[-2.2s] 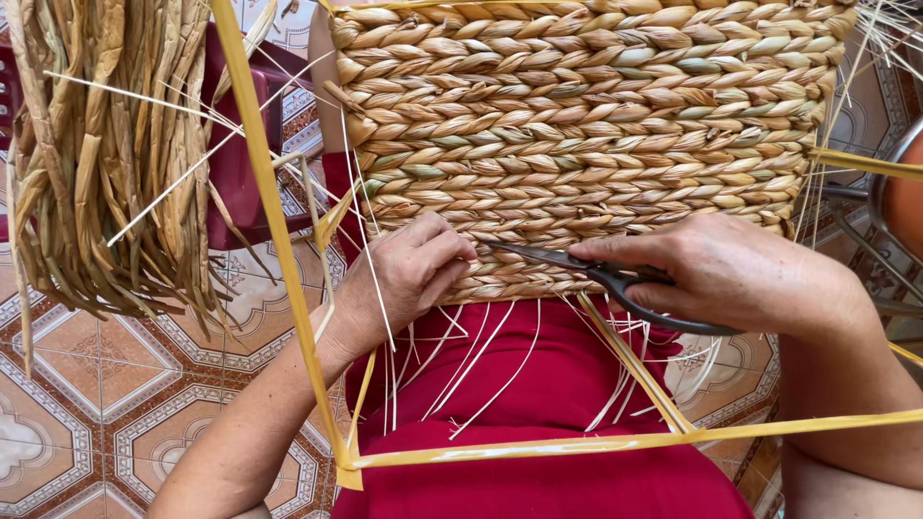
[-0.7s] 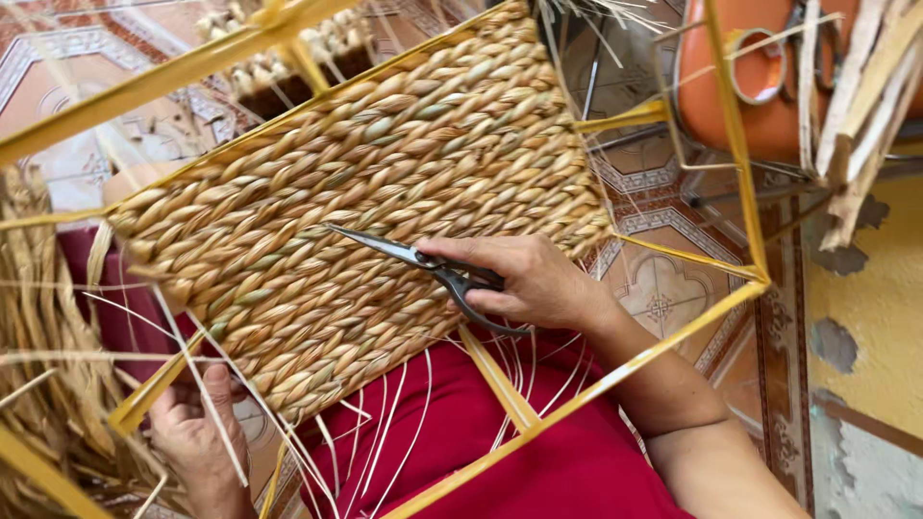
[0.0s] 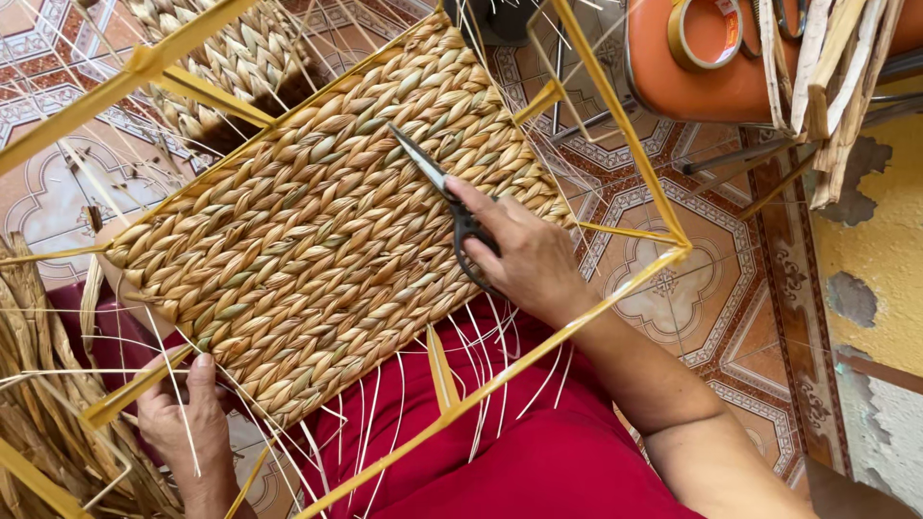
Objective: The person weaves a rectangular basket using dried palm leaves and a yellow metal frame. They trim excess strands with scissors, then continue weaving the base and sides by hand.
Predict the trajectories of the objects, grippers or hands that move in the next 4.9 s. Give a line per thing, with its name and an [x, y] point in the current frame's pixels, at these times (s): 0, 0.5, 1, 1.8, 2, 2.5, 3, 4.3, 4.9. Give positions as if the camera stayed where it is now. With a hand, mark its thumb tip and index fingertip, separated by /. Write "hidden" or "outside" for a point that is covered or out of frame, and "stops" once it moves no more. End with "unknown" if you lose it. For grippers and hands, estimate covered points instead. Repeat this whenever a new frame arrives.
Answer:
yellow basket frame with woven base: [339, 231] [332, 240] [338, 246] [352, 248] [381, 221] [150, 105] outside [309, 288] [382, 284]
black-handled scissors: [456, 206] [486, 240] [572, 268] [680, 223] [790, 89] [770, 44] [727, 84] stops
left hand: [201, 361]/[182, 358] [194, 382]/[181, 382] [153, 395]/[158, 399] [132, 431]/[166, 389] [144, 412]/[190, 341] outside/[15, 459] [288, 351]/[160, 362] [134, 335]/[70, 288] [9, 194]/[7, 174]
right hand: [469, 244]/[456, 180] [492, 277]/[491, 211] [559, 302]/[578, 251] [671, 238]/[697, 206] [754, 128]/[821, 76] [775, 61]/[795, 25] [465, 219]/[339, 47] [510, 144]/[472, 126] [512, 127]/[494, 105]

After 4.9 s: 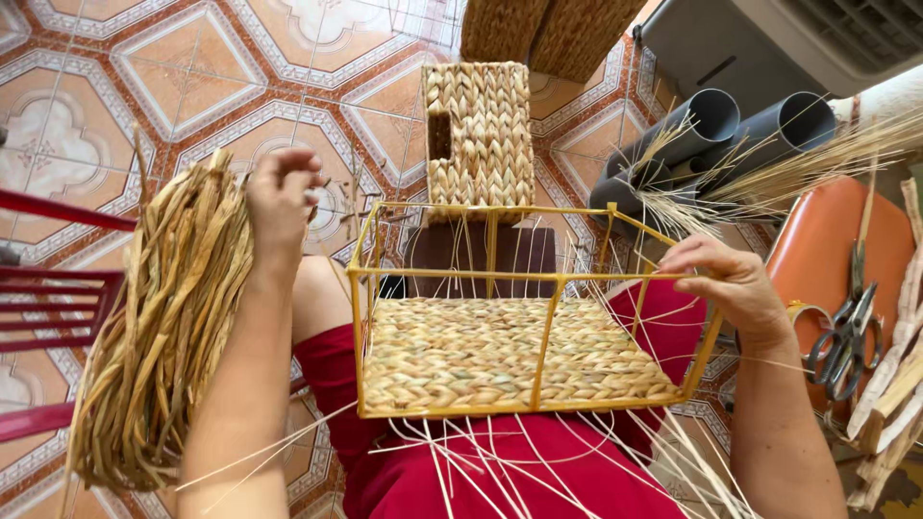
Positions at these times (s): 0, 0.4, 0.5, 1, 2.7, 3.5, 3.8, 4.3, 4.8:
yellow basket frame with woven base: [512, 353] [494, 348] [500, 347] [502, 350] [554, 310] [565, 303] [540, 270] hidden hidden
finished woven basket with handle slot: [479, 140] [465, 134] [465, 140] [380, 75] [477, 135] stops
small dark wooden stool: [480, 262] [480, 262] [480, 262] [480, 262] [480, 262] [488, 302] [487, 322] [471, 292] [514, 264]
left hand: [306, 178]/[314, 166] [433, 151]/[431, 144] [431, 153]/[433, 141] [357, 99]/[350, 86] [491, 361]/[503, 330] [397, 302]/[411, 291] [299, 238]/[307, 217] unknown
right hand: [673, 286]/[666, 266] [660, 307]/[657, 291] [659, 311]/[657, 295] [651, 301]/[651, 287] outside/[853, 473] [546, 319]/[542, 307] [532, 304]/[528, 303] [498, 297]/[506, 270] [500, 338]/[489, 304]

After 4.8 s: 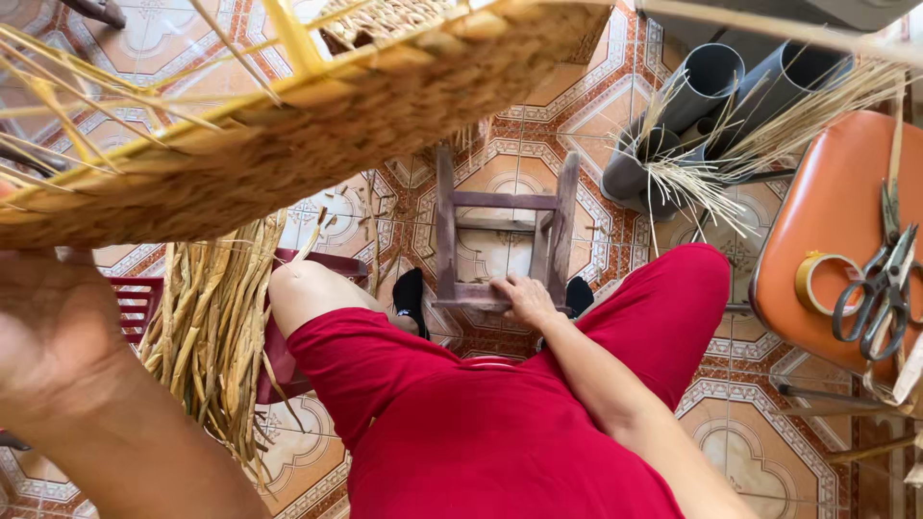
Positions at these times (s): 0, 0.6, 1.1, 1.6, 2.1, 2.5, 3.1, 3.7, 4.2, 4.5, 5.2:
yellow basket frame with woven base: hidden [546, 220] [512, 246] [522, 277] [515, 281] [520, 275] [520, 282] [519, 285] [525, 277] [518, 281] [510, 288]
small dark wooden stool: [502, 238] [495, 215] stops
right hand: [503, 315]/[489, 281] [687, 247]/[711, 221] [676, 269]/[679, 253] [655, 278]/[648, 276] [623, 379]/[619, 372] [516, 321]/[518, 287] [508, 241]/[499, 239] [541, 189]/[538, 181] [560, 363]/[554, 327] [600, 329]/[607, 311] [586, 272]/[588, 250]

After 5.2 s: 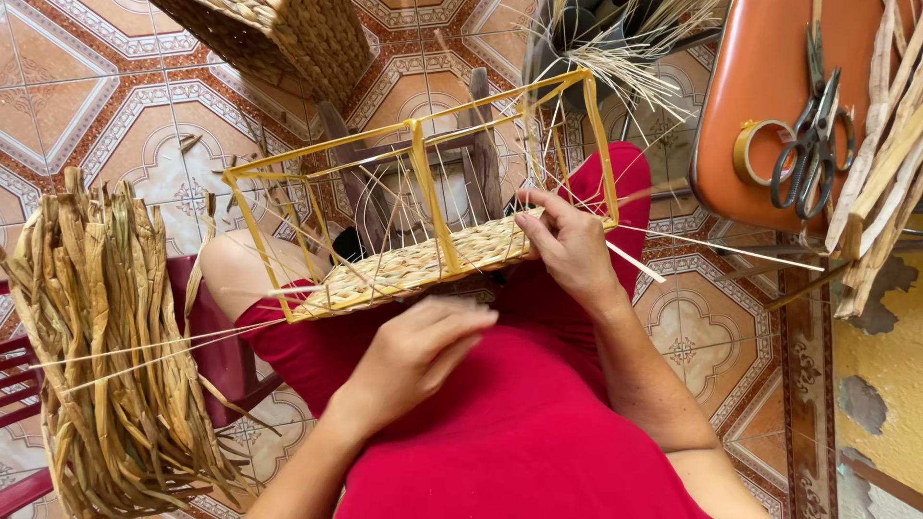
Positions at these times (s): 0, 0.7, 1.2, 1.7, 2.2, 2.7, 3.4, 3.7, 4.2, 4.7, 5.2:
yellow basket frame with woven base: [447, 257] [406, 194] [325, 9] [475, 158] [450, 233] [447, 239] [425, 244] [420, 243] [439, 238] [430, 239] [384, 240]
left hand: [472, 342]/[486, 309] [400, 162]/[403, 159] outside [330, 154]/[341, 152] [399, 226]/[406, 218] [383, 328]/[383, 322] [268, 252]/[276, 237] [269, 252]/[264, 230] [293, 255]/[283, 244] [293, 260]/[297, 254] [287, 273]/[284, 265]
right hand: [523, 221]/[521, 197] [530, 291]/[521, 265] [540, 159]/[525, 122] [505, 187]/[513, 173] [459, 261]/[460, 248] [459, 260]/[460, 244] [356, 337]/[317, 305] [300, 284]/[282, 272] [290, 170]/[298, 199] [268, 140]/[270, 167] [227, 289]/[237, 292]

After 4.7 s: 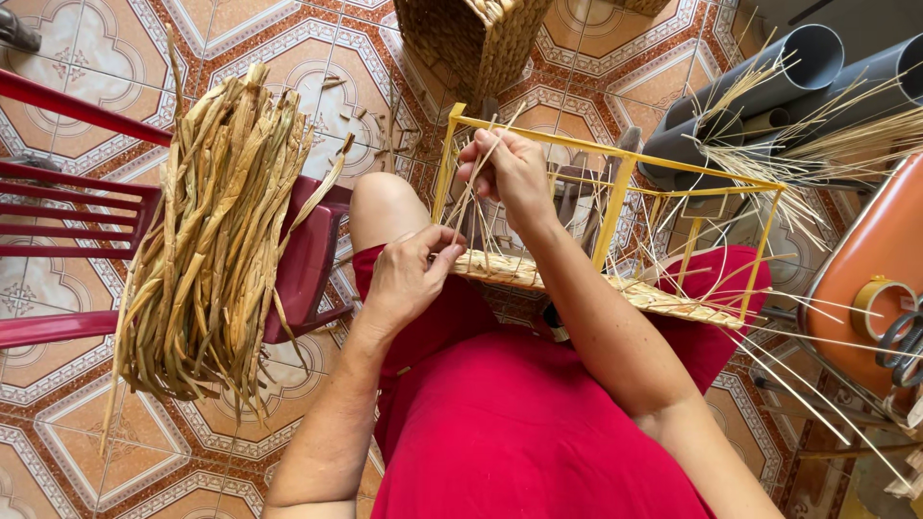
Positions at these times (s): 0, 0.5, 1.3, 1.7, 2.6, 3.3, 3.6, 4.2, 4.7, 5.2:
left hand: [456, 246]/[457, 240] [449, 255]/[456, 248] [456, 221]/[451, 217] [459, 221]/[448, 235] [483, 262]/[478, 253] [482, 257]/[476, 253] [481, 249]/[476, 248] [480, 234]/[471, 241] [490, 254]/[480, 248] [497, 267]/[489, 263]
right hand: [484, 132]/[470, 155] [459, 263]/[456, 267] [532, 195]/[521, 211] [470, 229]/[475, 229] [506, 153]/[499, 177] [519, 195]/[515, 219] [507, 127]/[503, 156] [505, 229]/[507, 225] [506, 206]/[504, 214] [523, 199]/[520, 208]

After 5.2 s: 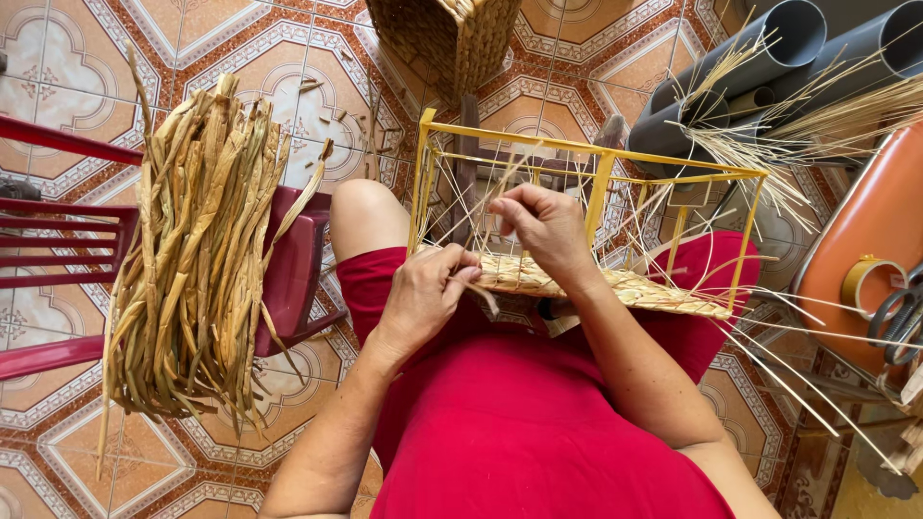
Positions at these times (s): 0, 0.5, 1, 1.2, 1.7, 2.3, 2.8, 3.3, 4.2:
right hand: [500, 199]/[498, 208] [535, 174]/[551, 123] [561, 116]/[560, 128] [657, 146]/[621, 147] [483, 218]/[480, 223] [470, 275]/[471, 265] [484, 190]/[469, 196] [481, 161]/[468, 174] [482, 160]/[489, 145]

